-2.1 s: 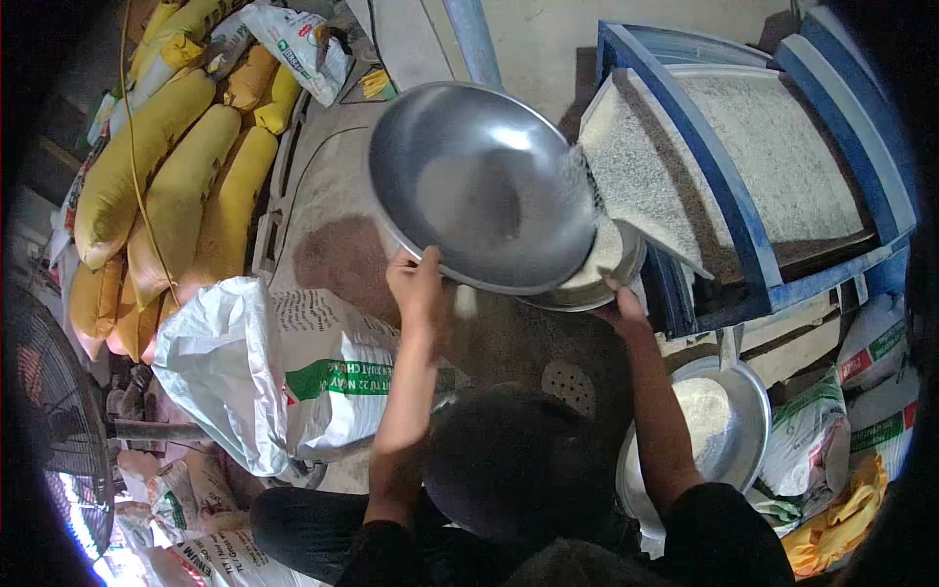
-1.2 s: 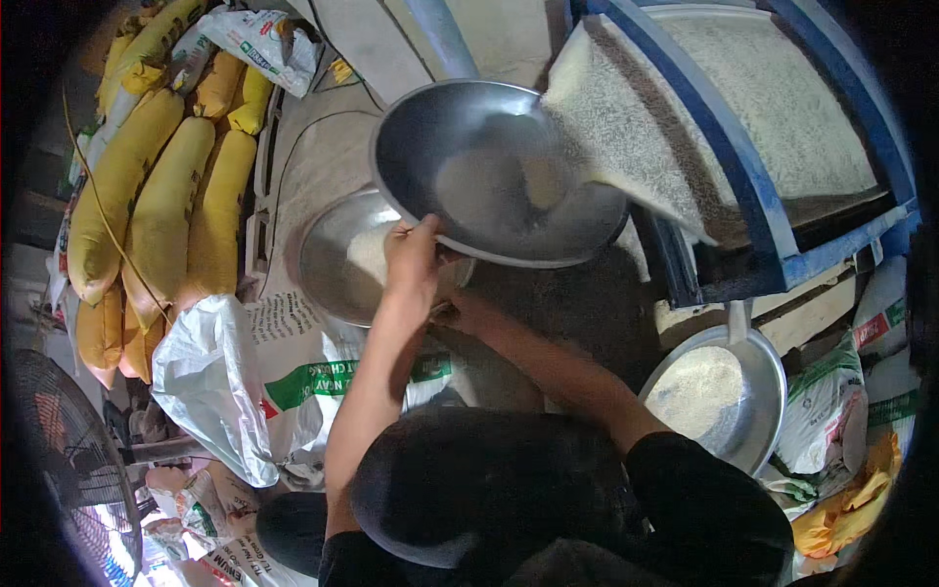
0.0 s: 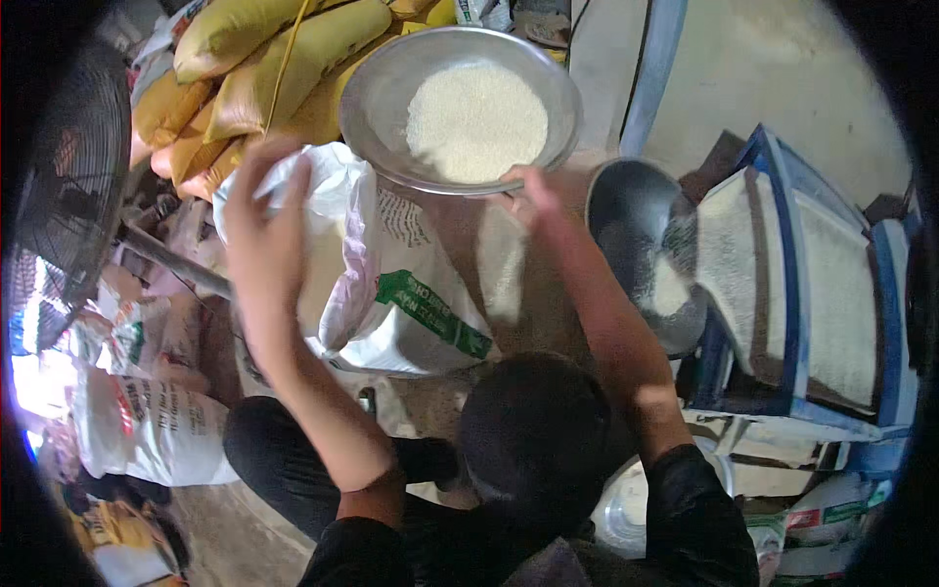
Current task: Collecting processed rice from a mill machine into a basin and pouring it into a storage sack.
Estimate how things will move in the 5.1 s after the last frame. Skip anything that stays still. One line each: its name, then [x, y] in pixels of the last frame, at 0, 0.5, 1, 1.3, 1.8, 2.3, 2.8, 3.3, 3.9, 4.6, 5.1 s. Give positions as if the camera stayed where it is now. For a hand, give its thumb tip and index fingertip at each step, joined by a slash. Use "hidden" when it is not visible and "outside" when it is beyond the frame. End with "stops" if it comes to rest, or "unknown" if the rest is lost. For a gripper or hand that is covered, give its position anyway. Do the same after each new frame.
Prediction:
smaller dull metal basin: [461, 110] [410, 93] [343, 160] [319, 190] [292, 219] [136, 271] [193, 223] [258, 105] [493, 135] [570, 184] [527, 178]
open white sack with green stripe: [352, 271] [344, 271] [364, 301] [368, 311] [375, 314] [367, 304] [348, 303] [334, 263] stops
left hand: [310, 163]/[297, 151] [238, 261]/[229, 233] [244, 234]/[242, 220] [240, 233]/[236, 219] [263, 244]/[247, 224] [247, 252]/[229, 236] [239, 262]/[220, 247] [326, 183]/[303, 174] [528, 201]/[530, 183] [497, 245]/[487, 211] [473, 236]/[473, 233]
right hand: [510, 171]/[504, 174] [525, 110]/[524, 101] [427, 89]/[417, 70] [308, 41]/[308, 32] [245, 92]/[255, 81] [155, 154]/[156, 141] [159, 74]/[140, 75] outside [634, 130]/[631, 122] [623, 304]/[594, 288] [572, 368]/[584, 361]

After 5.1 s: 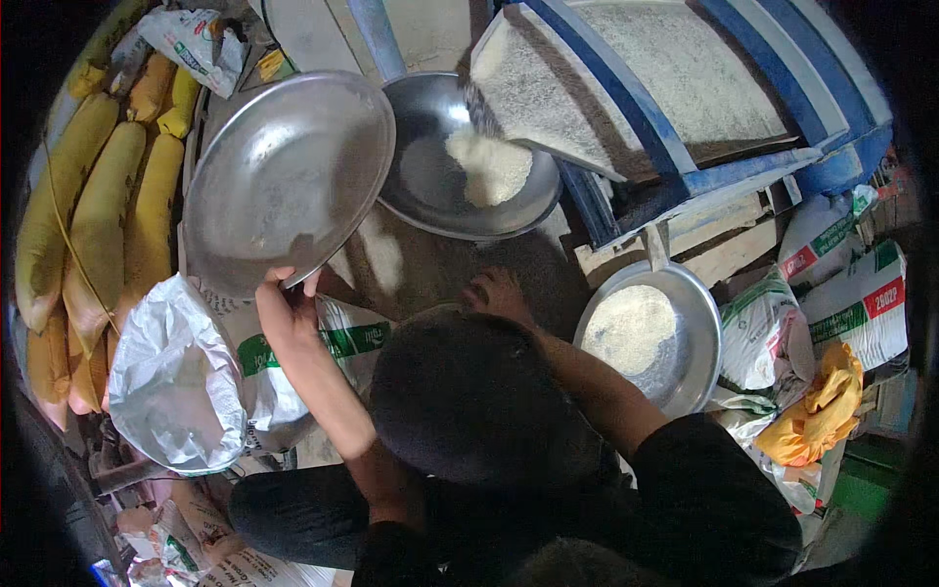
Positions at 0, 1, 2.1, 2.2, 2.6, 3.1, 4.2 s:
smaller dull metal basin: [289, 183] [304, 193] [307, 192] [306, 194] [309, 192] [308, 193] [333, 151]
left hand: [284, 268]/[284, 264] [274, 273]/[274, 266] [278, 270]/[285, 263] [278, 272]/[285, 265] [282, 268]/[286, 269] [284, 267]/[292, 262] [230, 174]/[212, 167]
right hand: [470, 293]/[477, 278] [476, 323]/[513, 277] [494, 277]/[516, 256] [486, 283]/[514, 255] [482, 289]/[509, 255] [495, 282]/[510, 261] [488, 279]/[506, 257]

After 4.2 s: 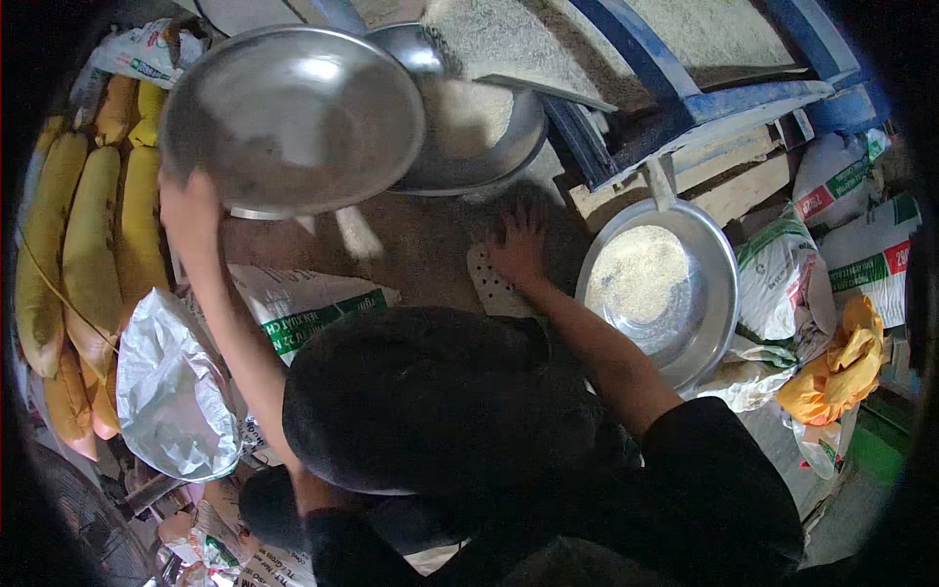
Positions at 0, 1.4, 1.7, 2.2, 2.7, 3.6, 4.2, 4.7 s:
wide shiny steel basin: [467, 117] [259, 202] [241, 200] [168, 247] [123, 259] [132, 468] [119, 458] [196, 228]
smaller dull metal basin: [293, 122] [441, 109] [464, 115] [434, 127] stops
open white sack with green stripe: [213, 367] [213, 367] [213, 367] [213, 367] [229, 371] [255, 389] [239, 417] [186, 425]
left hand: [198, 168]/[183, 165] [371, 103]/[372, 93] [394, 146]/[381, 130] [195, 163]/[179, 139] [183, 426]/[159, 414] [173, 415]/[166, 403] [179, 433]/[162, 419] [177, 445]/[154, 434]
right hand: [490, 229]/[508, 205] [356, 276]/[353, 271] [345, 247]/[334, 254] [316, 239]/[310, 224] [190, 161]/[189, 156] [112, 413]/[71, 413] unknown

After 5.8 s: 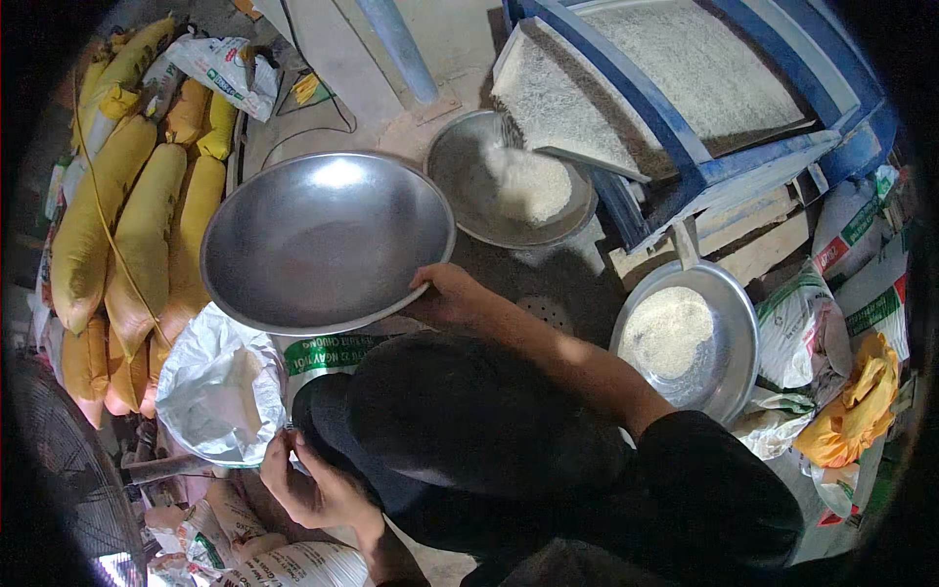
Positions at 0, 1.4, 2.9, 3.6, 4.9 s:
wide shiny steel basin: [329, 242] [265, 230] [243, 275] [248, 258] [242, 269]
left hand: [298, 443]/[279, 440] [281, 389]/[253, 357] [255, 373]/[273, 336] [243, 381]/[255, 348] [239, 386]/[252, 353]
right hand: [412, 281]/[409, 286] [395, 279]/[399, 281] [513, 282]/[515, 277] [504, 297]/[519, 299] [504, 295]/[519, 296]

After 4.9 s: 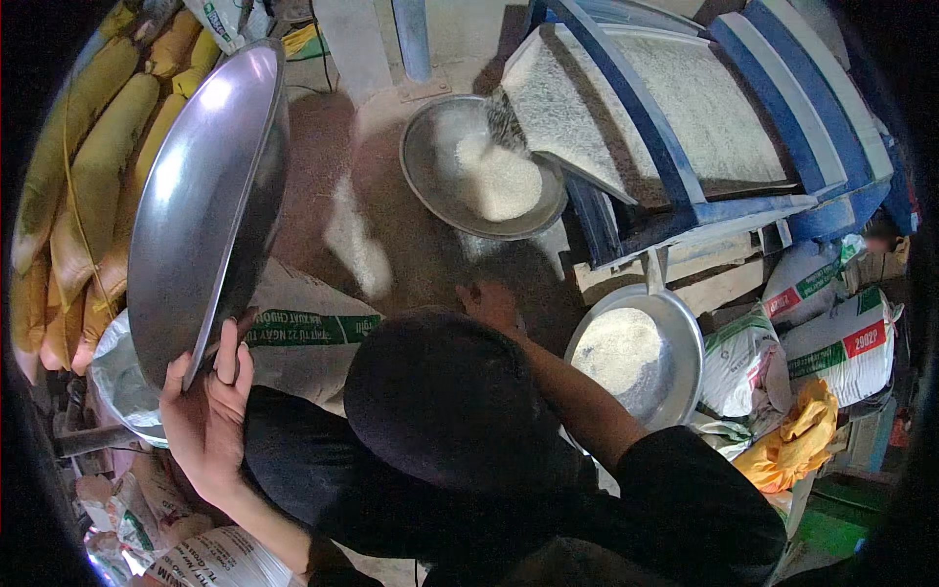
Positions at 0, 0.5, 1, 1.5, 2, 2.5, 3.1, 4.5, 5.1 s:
wide shiny steel basin: [208, 217] [212, 214] [213, 214] [279, 181] [447, 126] [470, 144] [403, 158] stops
smaller dull metal basin: [483, 166] [483, 166] [483, 166] [485, 168] [492, 241] [331, 238] [258, 203] [133, 435] [197, 185]
open white sack with green stripe: [249, 349] [249, 349] [249, 349] [249, 349] [249, 349] [249, 349] [249, 349] [270, 355] [214, 350]
left hand: [182, 358]/[199, 319] [182, 355]/[203, 315] [187, 353]/[205, 317] [223, 278]/[228, 278] [338, 154]/[336, 158] [386, 162]/[383, 160] [418, 149]/[377, 118] [147, 389]/[133, 372] [139, 408]/[115, 388]
right hand: [463, 290]/[475, 294] [464, 290]/[474, 295] [461, 288]/[474, 291] [543, 216]/[525, 215] [499, 246]/[495, 241] [401, 308]/[399, 299] [333, 266]/[326, 237] [140, 360]/[116, 465] [292, 185]/[291, 163]

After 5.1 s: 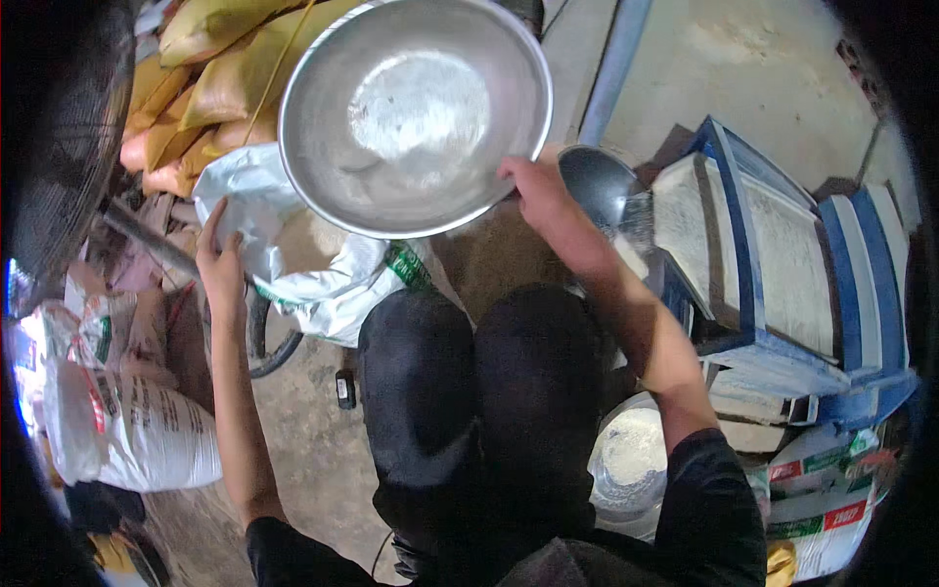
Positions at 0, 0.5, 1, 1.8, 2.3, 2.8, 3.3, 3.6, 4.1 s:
wide shiny steel basin: [602, 198] [602, 198] [638, 288] [482, 160] [465, 99] [459, 75] [338, 113] [245, 181] [346, 99]
smaller dull metal basin: [415, 114] [562, 158] [623, 211] [616, 232] [601, 241] stops
left hand: [230, 235]/[219, 203] [474, 177]/[473, 148] [498, 335]/[493, 330] [445, 217]/[416, 189] [415, 187]/[418, 186] [429, 173]/[427, 164] [381, 200]/[391, 176] [379, 198]/[385, 179] [382, 188]/[385, 178]
right hand: [496, 166]/[497, 151] [572, 246]/[560, 241] [619, 286]/[606, 273] [609, 295]/[603, 287] [597, 294]/[587, 294] [631, 67]/[629, 53] outside [151, 97]/[123, 57] outside

